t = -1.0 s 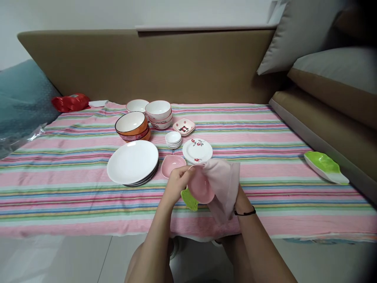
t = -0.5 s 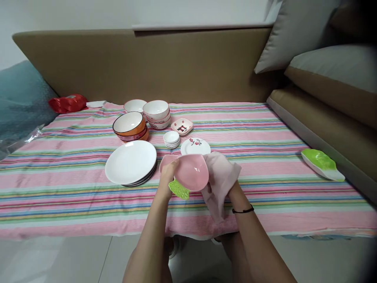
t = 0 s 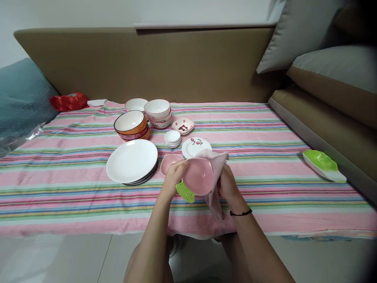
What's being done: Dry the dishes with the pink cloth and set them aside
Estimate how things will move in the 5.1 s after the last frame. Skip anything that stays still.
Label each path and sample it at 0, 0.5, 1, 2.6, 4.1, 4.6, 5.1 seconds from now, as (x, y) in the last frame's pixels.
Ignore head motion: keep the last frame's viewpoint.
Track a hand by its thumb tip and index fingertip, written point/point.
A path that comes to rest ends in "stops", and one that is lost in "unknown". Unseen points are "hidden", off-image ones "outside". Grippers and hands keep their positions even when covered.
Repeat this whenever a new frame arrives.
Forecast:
pink peach-shaped bowl with green leaf: (197, 177) (200, 174) (202, 163) (194, 196) (217, 179) (216, 180) (213, 180)
pink cloth: (216, 177) (212, 180) (212, 184) (206, 208) (212, 196) stops
left hand: (188, 161)/(188, 171) (182, 156)/(194, 157) (204, 169)/(199, 167) (184, 196)/(181, 183) unknown
right hand: (211, 161)/(207, 170) (212, 160)/(217, 173) (209, 162)/(212, 167) (201, 207)/(202, 210) (219, 189)/(218, 187) stops

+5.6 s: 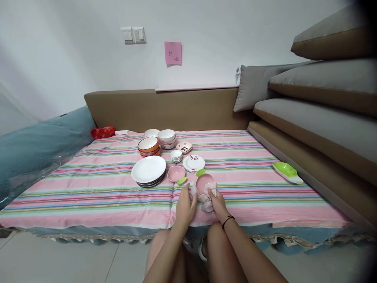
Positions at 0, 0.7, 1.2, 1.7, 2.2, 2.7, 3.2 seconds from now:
left hand: (194, 195)/(192, 186) (195, 185)/(197, 186) stops

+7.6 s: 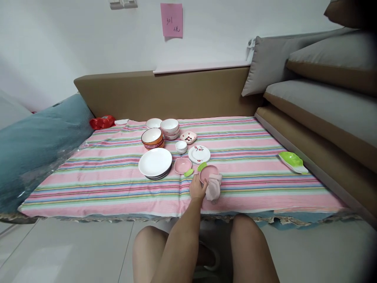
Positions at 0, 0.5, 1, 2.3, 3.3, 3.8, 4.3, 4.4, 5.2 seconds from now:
pink peach-shaped bowl with green leaf: (209, 174) (209, 174) (209, 173) (206, 179) (197, 165) (193, 164) (193, 163) (193, 163) (196, 161)
pink cloth: (213, 187) (213, 188) (213, 187) (213, 184) (203, 175) (203, 170) (202, 170) (203, 170) (206, 175)
left hand: (204, 179)/(201, 176) (204, 179)/(202, 176) (204, 178)/(202, 175) (200, 173)/(203, 173) (191, 157)/(196, 162) (192, 159)/(193, 157) (190, 161)/(192, 158) (190, 161)/(193, 158) (191, 157)/(194, 158)

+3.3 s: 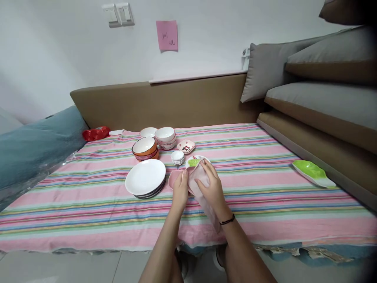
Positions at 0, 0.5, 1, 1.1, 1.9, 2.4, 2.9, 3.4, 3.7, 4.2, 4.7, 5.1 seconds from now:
pink peach-shaped bowl with green leaf: (195, 179) (191, 177) (190, 176) (191, 177) (195, 174) (199, 180) (192, 171) (195, 171) (196, 173) (198, 174) (198, 173) (192, 170)
left hand: (188, 170)/(194, 175) (190, 171)/(191, 170) (187, 174)/(190, 171) (187, 174)/(191, 170) (188, 169)/(192, 170) (194, 171)/(199, 170) (184, 167)/(188, 166) (187, 167)/(191, 163) (189, 167)/(192, 163) (203, 174)/(200, 165) (199, 177)/(197, 166) (194, 175)/(190, 165)
right hand: (199, 178)/(200, 161) (197, 169)/(195, 153) (204, 168)/(202, 165) (205, 167)/(201, 166) (202, 172)/(207, 178) (205, 171)/(217, 180) (199, 173)/(202, 165) (204, 168)/(212, 163) (204, 170)/(205, 167) (205, 169)/(212, 176) (203, 170)/(207, 161) (207, 167)/(206, 165)

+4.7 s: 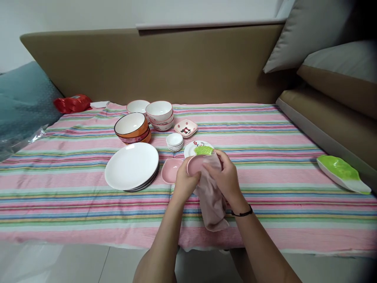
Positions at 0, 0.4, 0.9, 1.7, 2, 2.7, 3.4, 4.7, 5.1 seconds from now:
pink peach-shaped bowl with green leaf: (199, 166) (191, 161) (198, 167) (196, 174) (195, 171) (197, 176) (200, 175) (204, 186) (203, 184)
pink cloth: (211, 193) (207, 185) (210, 188) (209, 190) (209, 190) (211, 191) (212, 188) (218, 188) (222, 204)
left hand: (200, 172)/(198, 156) (193, 168)/(189, 154) (199, 170)/(199, 156) (197, 166)/(200, 160) (196, 163)/(199, 158) (197, 163)/(204, 163) (195, 163)/(198, 167) (202, 169)/(208, 172) (198, 165)/(201, 170)
right hand: (206, 163)/(211, 151) (212, 160)/(210, 157) (211, 162)/(212, 156) (209, 165)/(217, 176) (207, 169)/(209, 169) (206, 165)/(222, 176) (210, 161)/(207, 159) (218, 161)/(211, 160) (218, 167)/(206, 159)

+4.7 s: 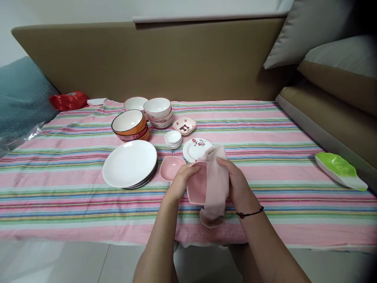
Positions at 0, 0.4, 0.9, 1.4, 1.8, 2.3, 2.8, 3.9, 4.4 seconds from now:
pink cloth: (216, 186) (219, 201) (220, 203) (210, 188) (212, 190) (215, 190) (213, 190) (214, 187) (214, 185)
left hand: (199, 166)/(206, 169) (196, 163)/(199, 167) (198, 168)/(199, 170) (194, 171)/(203, 167) (202, 171)/(207, 174) (205, 174)/(212, 177) (203, 175)/(205, 179) (196, 172)/(205, 172) (194, 170)/(205, 164)
right hand: (216, 159)/(209, 158) (216, 164)/(204, 156) (215, 165)/(206, 153) (207, 159)/(210, 157) (212, 155)/(216, 166) (210, 160)/(213, 160) (212, 158)/(217, 160) (208, 165)/(208, 159) (212, 160)/(211, 153)

